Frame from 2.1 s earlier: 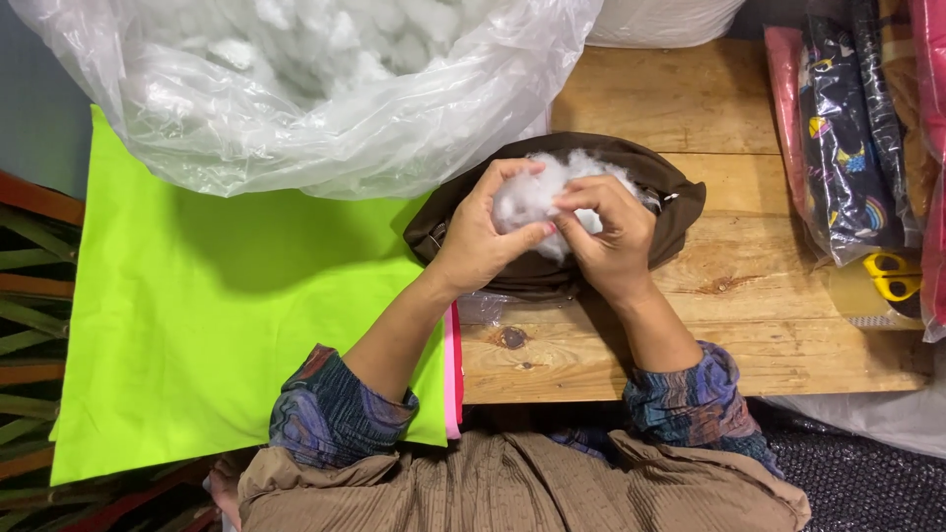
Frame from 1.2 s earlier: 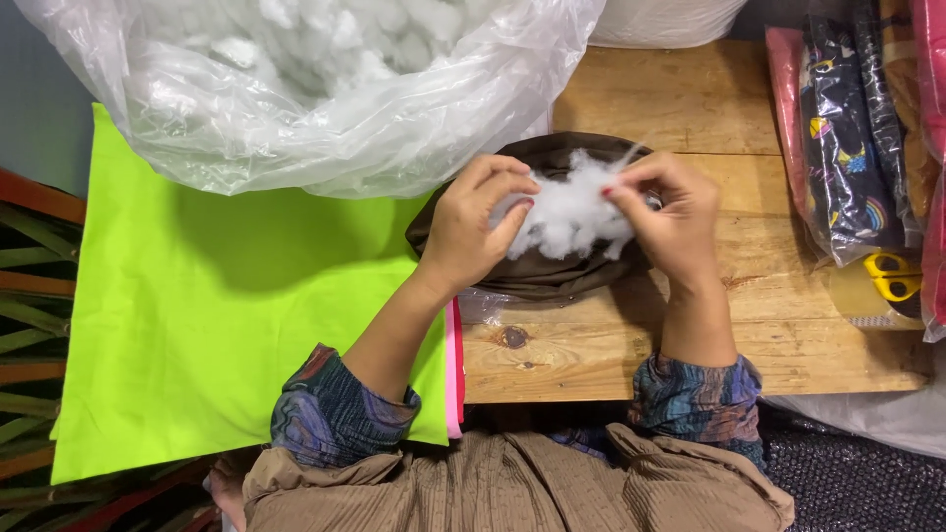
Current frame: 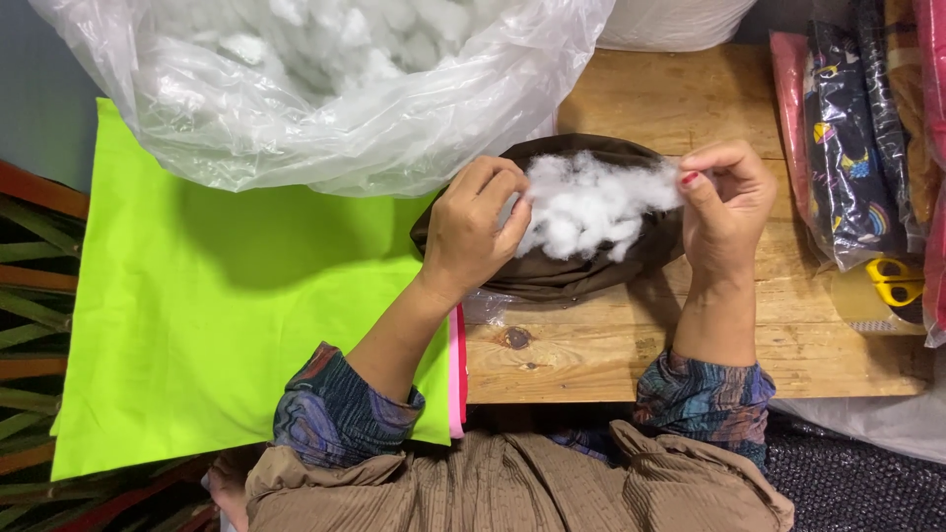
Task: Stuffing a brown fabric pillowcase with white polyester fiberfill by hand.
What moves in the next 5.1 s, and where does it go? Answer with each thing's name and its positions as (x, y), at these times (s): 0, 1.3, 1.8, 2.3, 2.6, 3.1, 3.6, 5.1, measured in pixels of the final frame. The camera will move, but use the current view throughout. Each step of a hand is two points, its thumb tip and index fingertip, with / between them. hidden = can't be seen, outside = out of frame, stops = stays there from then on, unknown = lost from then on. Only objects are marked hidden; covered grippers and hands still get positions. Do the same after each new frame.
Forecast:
white fiberfill clump: (588, 192) (557, 208) (590, 190) (560, 217) (531, 214) stops
left hand: (525, 195)/(524, 194) (538, 212)/(545, 183) (516, 192)/(526, 183) (552, 216)/(555, 181) (566, 248)/(555, 183) (558, 218)/(552, 161) (311, 44)/outside (334, 69)/(335, 30)
right hand: (672, 174)/(681, 168) (550, 223)/(558, 190) (651, 171)/(664, 167) (560, 230)/(548, 199) (573, 214)/(562, 156) (566, 195)/(567, 134) (343, 61)/outside (404, 56)/(407, 41)

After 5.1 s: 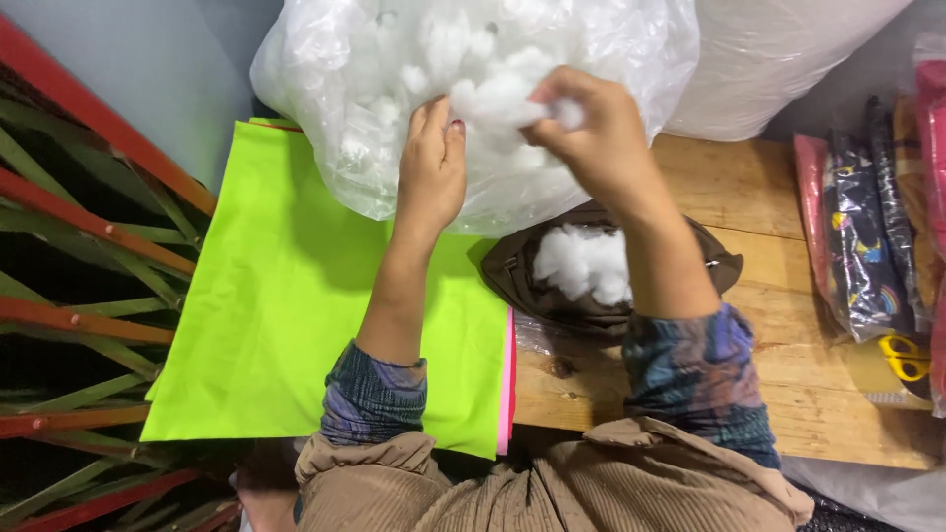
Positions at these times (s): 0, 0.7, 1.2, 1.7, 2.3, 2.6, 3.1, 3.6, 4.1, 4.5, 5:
white fiberfill clump: (506, 96) (621, 211) (615, 235) (602, 245) (627, 255) (622, 260) (601, 267) (603, 253) (607, 249) (589, 237) (604, 256)
left hand: (455, 126)/(458, 97) (622, 234)/(614, 203) (589, 230)/(587, 227) (612, 253)/(603, 230) (594, 235)/(603, 223) (610, 253)/(625, 225) (615, 279)/(619, 251) (606, 258)/(601, 248) (603, 243)/(604, 245) (582, 227)/(582, 222) (601, 258)/(603, 239)
right hand: (524, 125)/(531, 115) (604, 256)/(609, 246) (650, 247)/(652, 224) (610, 263)/(615, 255) (723, 247)/(680, 199) (681, 239)/(652, 211) (635, 259)/(657, 235) (641, 279)/(655, 216) (674, 232)/(685, 225) (738, 210)/(754, 205) (633, 251)/(637, 237)

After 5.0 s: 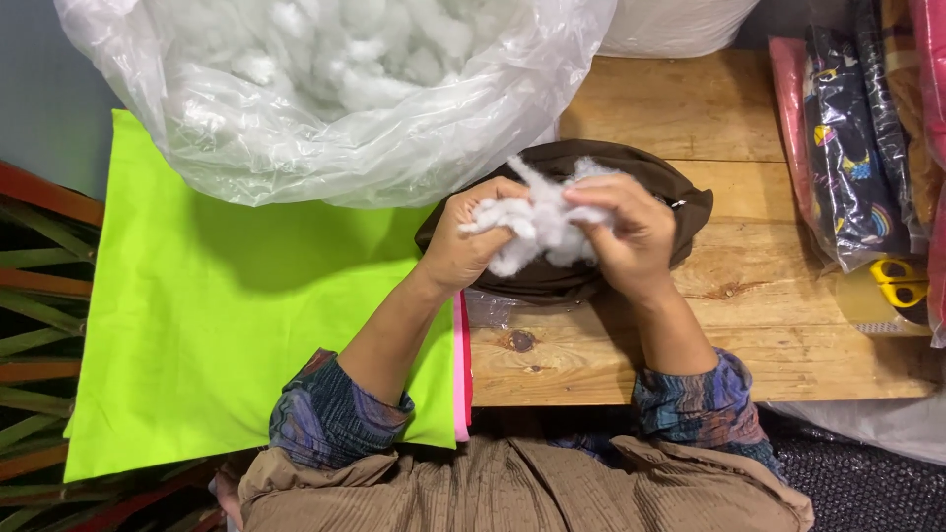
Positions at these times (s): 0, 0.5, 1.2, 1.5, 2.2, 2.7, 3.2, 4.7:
white fiberfill clump: (535, 219) (537, 216) (573, 195) (573, 195) (572, 214) (557, 211) (564, 218) (587, 195)
left hand: (533, 221)/(533, 199) (525, 215)/(526, 177) (516, 194)/(515, 179) (515, 214)/(519, 169) (538, 219)/(544, 188) (532, 251)/(521, 181) (527, 243)/(538, 212) (512, 221)/(506, 172)
right hand: (565, 210)/(567, 193) (582, 239)/(589, 150) (675, 175)/(667, 164) (661, 195)/(650, 170) (625, 205)/(624, 200) (583, 207)/(601, 204) (590, 218)/(610, 204) (686, 197)/(680, 186)

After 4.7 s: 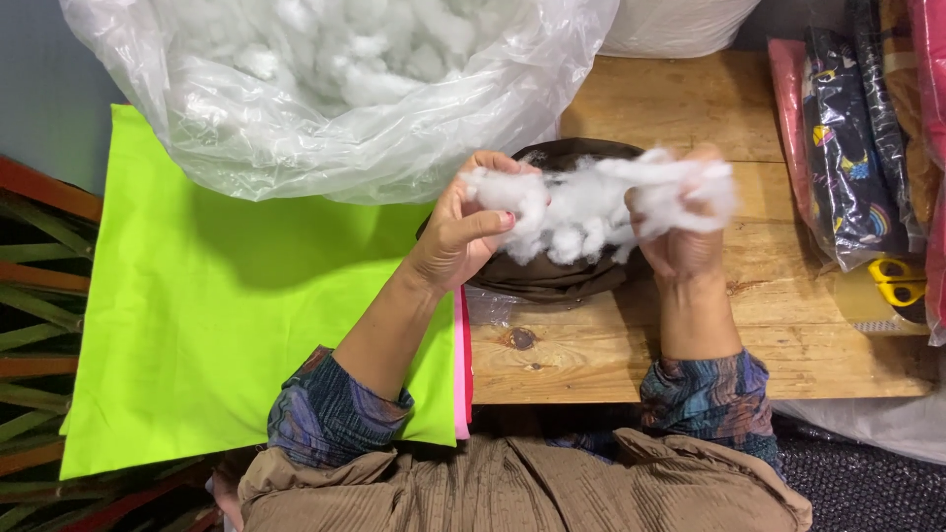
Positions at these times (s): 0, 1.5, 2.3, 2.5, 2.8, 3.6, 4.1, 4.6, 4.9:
white fiberfill clump: (591, 192) (566, 219) (578, 208) (568, 224) (562, 231) (568, 228) (566, 218) (572, 210) (598, 190)
left hand: (516, 217)/(511, 169) (527, 198)/(527, 196) (518, 209)/(533, 161) (527, 205)/(537, 179) (544, 217)/(539, 193) (543, 210)/(543, 207) (578, 272)/(560, 183) (541, 213)/(540, 198) (518, 192)/(513, 174)
right hand: (690, 194)/(684, 184) (597, 213)/(590, 211) (601, 205)/(611, 201) (575, 234)/(580, 228) (566, 236)/(578, 235) (568, 239)/(575, 178) (577, 213)/(576, 188) (613, 197)/(618, 186) (700, 176)/(701, 155)

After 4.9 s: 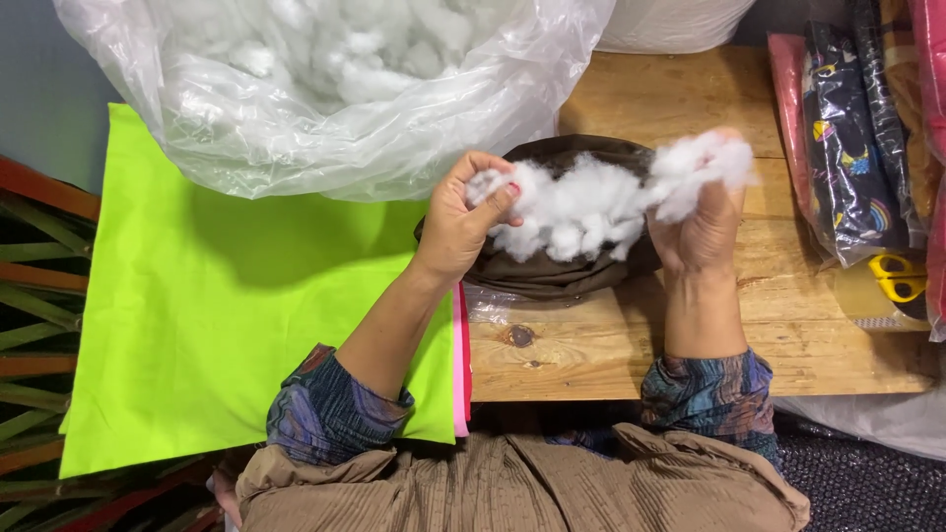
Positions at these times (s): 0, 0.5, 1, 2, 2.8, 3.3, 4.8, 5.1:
white fiberfill clump: (594, 186) (546, 216) (577, 201) (551, 214) (546, 219) (557, 220) (535, 213) (541, 209)
left hand: (515, 189)/(509, 171) (534, 219)/(537, 182) (525, 194)/(524, 187) (544, 221)/(539, 197) (540, 240)/(543, 194) (549, 230)/(544, 213) (556, 226)/(549, 191) (546, 213)/(544, 205)
right hand: (697, 171)/(698, 150) (555, 220)/(553, 193) (631, 182)/(628, 181) (565, 218)/(568, 183) (560, 211)/(560, 189) (580, 205)/(586, 198) (563, 215)/(552, 202) (580, 204)/(570, 203)

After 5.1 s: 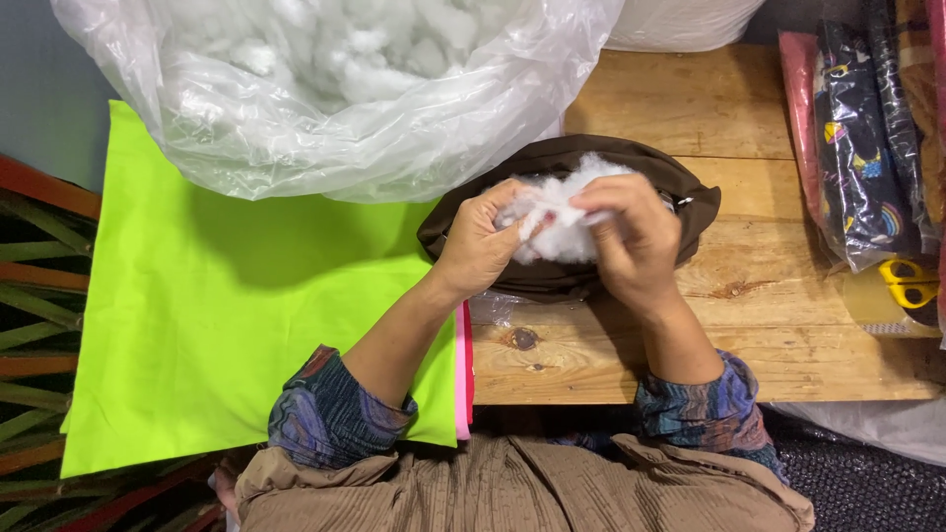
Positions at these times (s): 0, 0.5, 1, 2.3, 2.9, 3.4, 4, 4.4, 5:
white fiberfill clump: (547, 210) (537, 197) (544, 196) (557, 203) (557, 216) (538, 208) (553, 221) (563, 206) (576, 205)
left hand: (553, 215)/(550, 206) (538, 197)/(535, 189) (534, 194)/(528, 183) (555, 222)/(549, 190) (546, 233)/(547, 223) (536, 227)/(537, 217) (543, 233)/(551, 211) (534, 214)/(541, 183) (534, 216)/(537, 183)
right hand: (588, 206)/(577, 204) (685, 149)/(681, 140) (617, 190)/(630, 181) (575, 203)/(581, 191) (613, 204)/(621, 199) (715, 144)/(737, 136) (555, 232)/(553, 217) (594, 200)/(609, 180) (597, 206)/(612, 186)

